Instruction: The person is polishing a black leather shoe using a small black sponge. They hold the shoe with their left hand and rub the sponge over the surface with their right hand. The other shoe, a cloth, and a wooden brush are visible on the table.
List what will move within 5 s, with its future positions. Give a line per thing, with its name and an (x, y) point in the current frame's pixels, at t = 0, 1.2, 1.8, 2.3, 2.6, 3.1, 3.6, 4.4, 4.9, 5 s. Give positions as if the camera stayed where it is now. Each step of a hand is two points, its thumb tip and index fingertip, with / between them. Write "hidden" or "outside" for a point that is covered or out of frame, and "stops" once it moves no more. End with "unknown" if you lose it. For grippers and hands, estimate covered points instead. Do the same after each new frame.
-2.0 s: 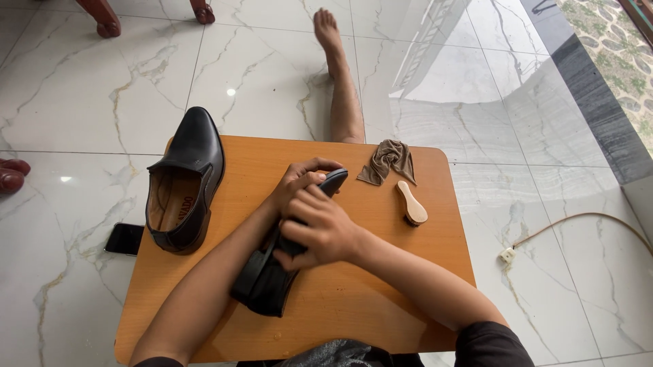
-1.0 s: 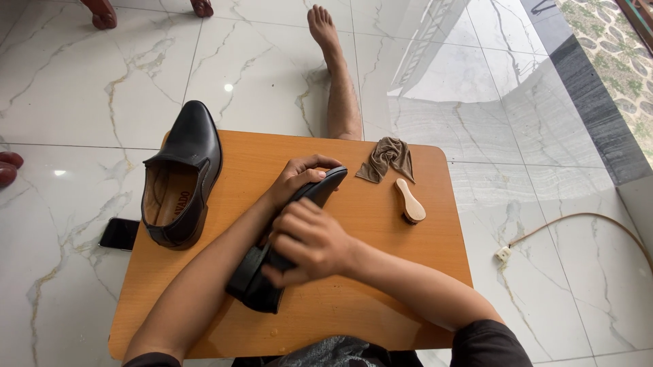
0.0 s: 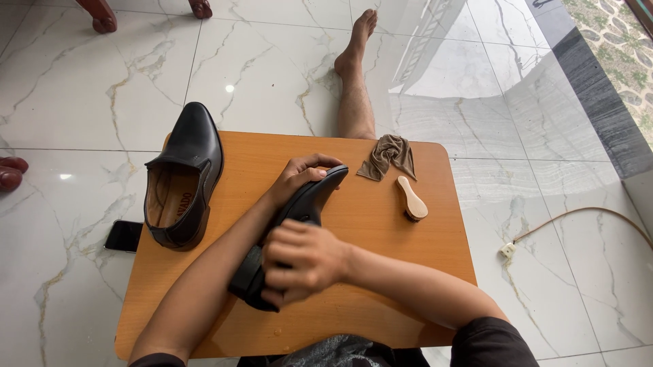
black leather shoe: (292, 220) (296, 238) (296, 237) (303, 219) (291, 237) (289, 236) (285, 245) (290, 222) (288, 215) (289, 220)
black oval shoe brush: (276, 267) hidden hidden (276, 276) (279, 268) (284, 257) (302, 214) (316, 185) stops
left hand: (321, 172)/(338, 165) (319, 171)/(336, 162) (321, 170)/(339, 161) (318, 171)/(335, 162) (318, 169)/(336, 161) (319, 169)/(337, 161) (311, 163)/(333, 157) (281, 158)/(300, 138) (274, 153)/(287, 131) (285, 155)/(296, 135)
right hand: (262, 292)/(281, 273) (273, 280)/(291, 265) (277, 268)/(294, 256) (268, 291)/(279, 281) (272, 266)/(285, 252) (268, 269)/(285, 255) (281, 227)/(293, 209) (315, 170)/(333, 177) (306, 184)/(329, 184) (305, 185)/(329, 187)

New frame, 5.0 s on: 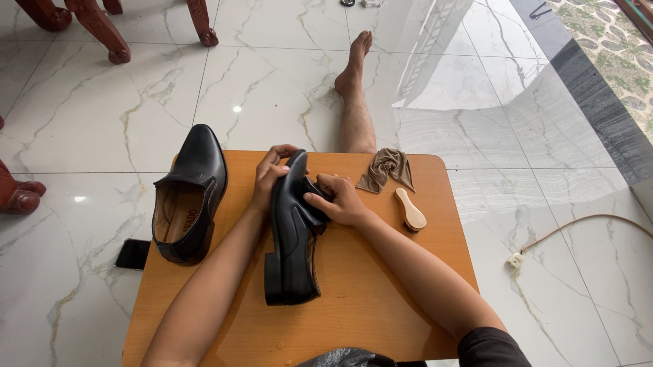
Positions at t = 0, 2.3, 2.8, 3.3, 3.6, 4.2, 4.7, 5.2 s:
black leather shoe: (291, 230) (299, 244) (299, 244) (289, 237) (289, 240) (274, 229) stops
black oval shoe brush: (317, 193) (330, 184) (329, 187) (313, 186) (314, 185) (313, 182) (309, 180) (321, 168)
right hand: (306, 196)/(329, 197) (331, 167)/(331, 180) (331, 167)/(329, 181) (317, 178)/(325, 184) (310, 192)/(326, 184) (305, 192)/(315, 160) (302, 197)/(305, 159) (310, 184)/(319, 151)

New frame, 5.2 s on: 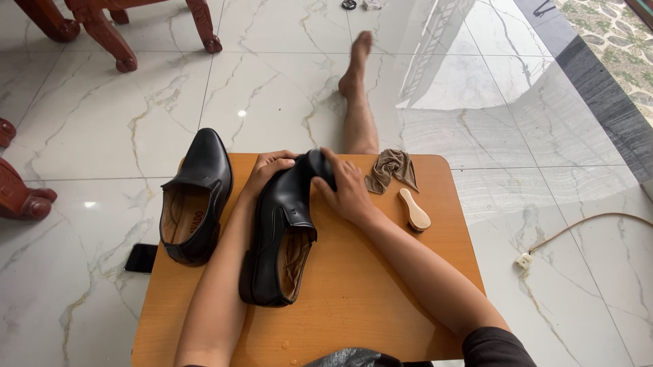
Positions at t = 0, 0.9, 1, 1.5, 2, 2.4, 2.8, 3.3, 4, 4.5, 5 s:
black oval shoe brush: (320, 169) (318, 171) (308, 184) (305, 185) (309, 178) (311, 174) (316, 172) (329, 168) (335, 169) (329, 195) (361, 154)
right hand: (310, 186)/(317, 152) (308, 184)/(321, 152) (304, 193)/(314, 157) (299, 201)/(304, 163) (299, 199)/(305, 160) (302, 192)/(309, 157) (307, 183)/(319, 155) (316, 178)/(338, 154) (327, 181)/(344, 153) (324, 208)/(328, 189) (350, 170)/(345, 155)

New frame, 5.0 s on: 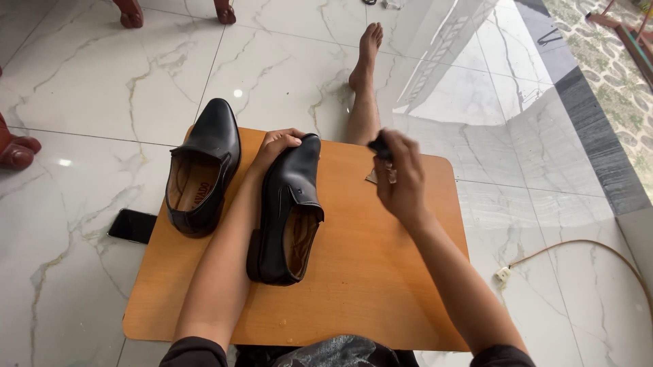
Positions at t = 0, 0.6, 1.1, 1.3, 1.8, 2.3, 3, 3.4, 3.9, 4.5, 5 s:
black oval shoe brush: (383, 149) (401, 146) (348, 180) (355, 171) (356, 173) (361, 176) (374, 179) (404, 159) (375, 172) (405, 163) (369, 185)
right hand: (369, 164)/(367, 147) (392, 171)/(386, 149) (355, 190)/(345, 175) (359, 185)/(350, 168) (367, 180)/(359, 163) (366, 191)/(357, 174) (373, 190)/(379, 182) (392, 178)/(395, 175) (369, 190)/(368, 184) (392, 172)/(400, 163) (370, 193)/(377, 184)

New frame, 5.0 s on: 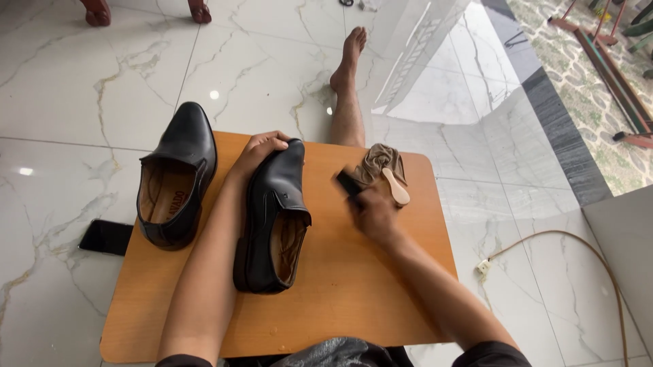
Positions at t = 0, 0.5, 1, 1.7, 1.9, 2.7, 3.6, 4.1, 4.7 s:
black leather shoe: (273, 216) (273, 216) (272, 215) (274, 216) (281, 214) (275, 224) (275, 240) (274, 245) (289, 217)
black oval shoe brush: (351, 187) (348, 174) (360, 178) (344, 193) (328, 184) (307, 182) (302, 207) (294, 217) (260, 291)
left hand: (284, 144)/(293, 145) (283, 145)/(293, 146) (284, 145)/(293, 146) (286, 145)/(295, 146) (295, 143)/(302, 146) (298, 146)/(321, 144) (316, 160)/(334, 164) stops
right hand: (352, 194)/(359, 185) (344, 185)/(357, 176) (352, 194)/(361, 189) (342, 202)/(354, 195) (340, 172)/(336, 174) (319, 170)/(314, 161) (290, 214)/(298, 190) (273, 236)/(288, 211) (255, 322)/(267, 268)

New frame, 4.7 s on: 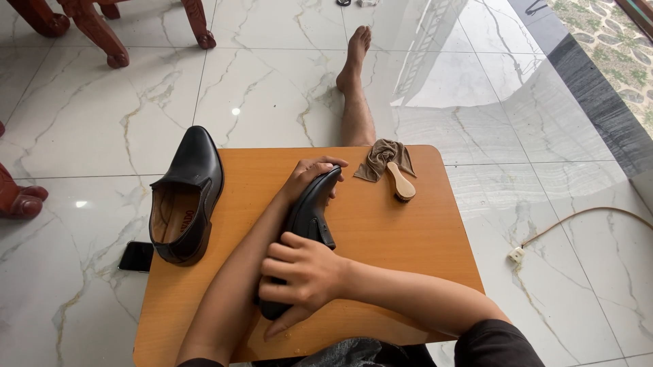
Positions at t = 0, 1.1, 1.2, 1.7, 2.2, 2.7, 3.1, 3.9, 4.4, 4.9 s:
black leather shoe: (304, 224) (294, 239) (304, 220) (295, 237) (291, 244) (292, 248) (288, 250) (300, 232) stops
black oval shoe brush: (274, 299) (291, 254) (276, 294) (288, 281) (298, 233) (305, 217) (296, 237) (330, 171) (330, 159) (328, 168)
left hand: (328, 164)/(345, 164) (330, 162)/(346, 163) (328, 163)/(345, 163) (331, 163)/(346, 164) (328, 162)/(344, 163) (326, 162)/(343, 163) (327, 162)/(343, 163) (314, 157)/(330, 157) (305, 155)/(318, 148) (303, 156)/(315, 150)
right hand: (272, 329)/(278, 276) (275, 274)/(288, 241) (266, 307)/(277, 272) (279, 301)/(289, 265) (282, 261)/(294, 229) (288, 240)/(302, 209) (279, 258)/(300, 227) (327, 174)/(336, 166) (329, 160)/(344, 166) (323, 172)/(337, 153)

